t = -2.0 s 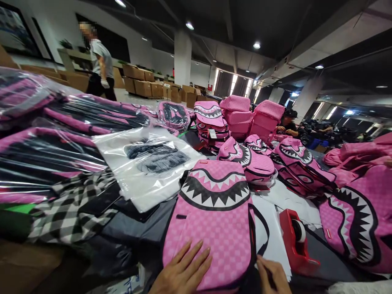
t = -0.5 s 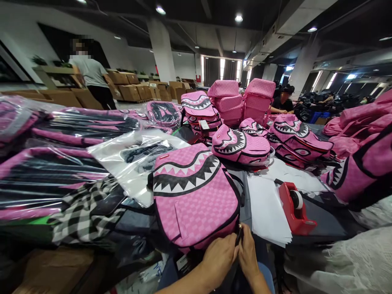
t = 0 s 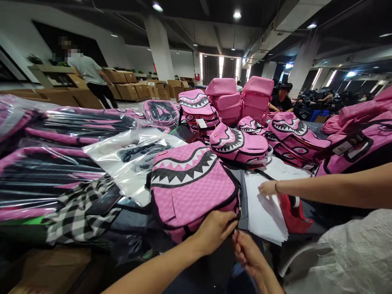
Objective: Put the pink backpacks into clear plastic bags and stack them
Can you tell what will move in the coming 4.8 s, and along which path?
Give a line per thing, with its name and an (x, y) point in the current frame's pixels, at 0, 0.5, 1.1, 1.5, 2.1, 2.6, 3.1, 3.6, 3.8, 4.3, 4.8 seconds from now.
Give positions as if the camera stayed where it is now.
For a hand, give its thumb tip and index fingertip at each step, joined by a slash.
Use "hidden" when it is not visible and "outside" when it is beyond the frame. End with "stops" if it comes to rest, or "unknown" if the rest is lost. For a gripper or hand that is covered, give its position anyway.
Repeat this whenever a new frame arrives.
pink shark-mouth backpack: (193, 188) (190, 193) (190, 192) (190, 192) (190, 192) (190, 192) (190, 192) (191, 193) (190, 194) (181, 187) (184, 194)
white tissue paper sheet: hidden (266, 206) (262, 206) (232, 247) (204, 264) (225, 250) (220, 241) (211, 246) (211, 245) (195, 221) (199, 241)
left hand: (236, 224)/(236, 232) (207, 255)/(203, 253) (233, 264)/(232, 243) (229, 258)/(233, 262) (182, 244)/(187, 238) (211, 246)/(211, 247) (200, 251)/(208, 247) (192, 256)/(200, 252) (194, 255)/(196, 255) (171, 220)/(179, 226) (181, 245)/(183, 248)
right hand: (233, 232)/(233, 247) (214, 248)/(215, 250) (257, 216)/(261, 224) unknown

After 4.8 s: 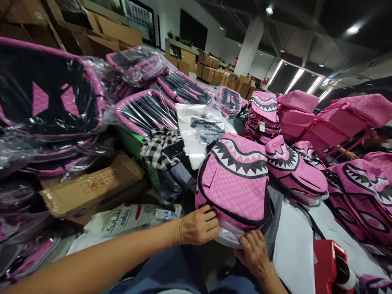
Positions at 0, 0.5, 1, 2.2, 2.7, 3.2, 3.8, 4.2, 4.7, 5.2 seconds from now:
white tissue paper sheet: (230, 237) (230, 238) (232, 245) (245, 251) (242, 246) (251, 247) (247, 249) (243, 249) (248, 249) (247, 248)
left hand: (218, 228)/(216, 232) (219, 231)/(223, 219) (218, 242)/(217, 250) (233, 256)/(226, 254) (224, 253)/(220, 255) (232, 247)/(236, 247) (226, 249)/(229, 251) (224, 251)/(224, 253) (235, 252)/(222, 257) (233, 252)/(230, 236)
right hand: (241, 241)/(239, 241) (242, 242)/(240, 230) (245, 241)/(239, 241) (253, 255)/(250, 253) (258, 238)/(252, 241) outside outside (242, 267)/(234, 271) (237, 258)/(229, 254) (245, 260)/(235, 264)

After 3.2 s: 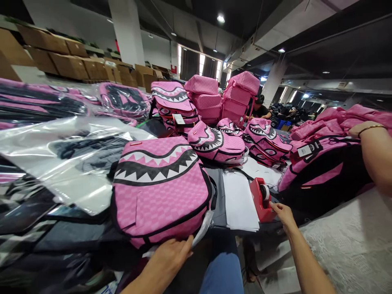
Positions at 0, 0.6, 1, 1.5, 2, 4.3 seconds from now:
white tissue paper sheet: (202, 229) (197, 235) (197, 236) (198, 234) (197, 234) (111, 266)
left hand: (186, 245)/(192, 241) (179, 253)/(185, 251) (181, 255)/(182, 257) (188, 247)/(180, 263) (187, 249)/(181, 238) unknown
right hand: (270, 200)/(271, 208) (269, 217)/(269, 225) (196, 253)/(195, 261) (191, 250)/(187, 253) (196, 245)/(193, 255) (133, 282)/(129, 256)

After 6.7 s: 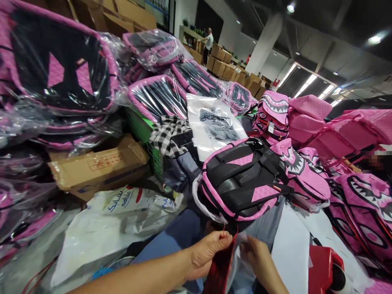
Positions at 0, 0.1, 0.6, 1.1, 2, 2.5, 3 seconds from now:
white tissue paper sheet: (243, 263) (247, 263) (233, 247) (248, 259) (225, 234) (239, 244) (214, 257)
left hand: (232, 238)/(229, 245) (238, 248)/(232, 247) (228, 247)/(227, 245) (229, 233)/(228, 237) (218, 228)/(214, 223) (228, 225)/(226, 222) (230, 221)/(229, 224)
right hand: (240, 241)/(242, 249) (237, 229)/(239, 241) (234, 227)/(237, 231) (255, 244)/(251, 242) (233, 226)/(235, 229) (245, 226)/(241, 229) (227, 228)/(227, 221)

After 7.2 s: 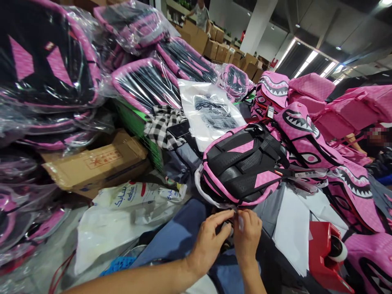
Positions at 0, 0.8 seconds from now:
left hand: (233, 225)/(238, 214) (239, 216)/(236, 206)

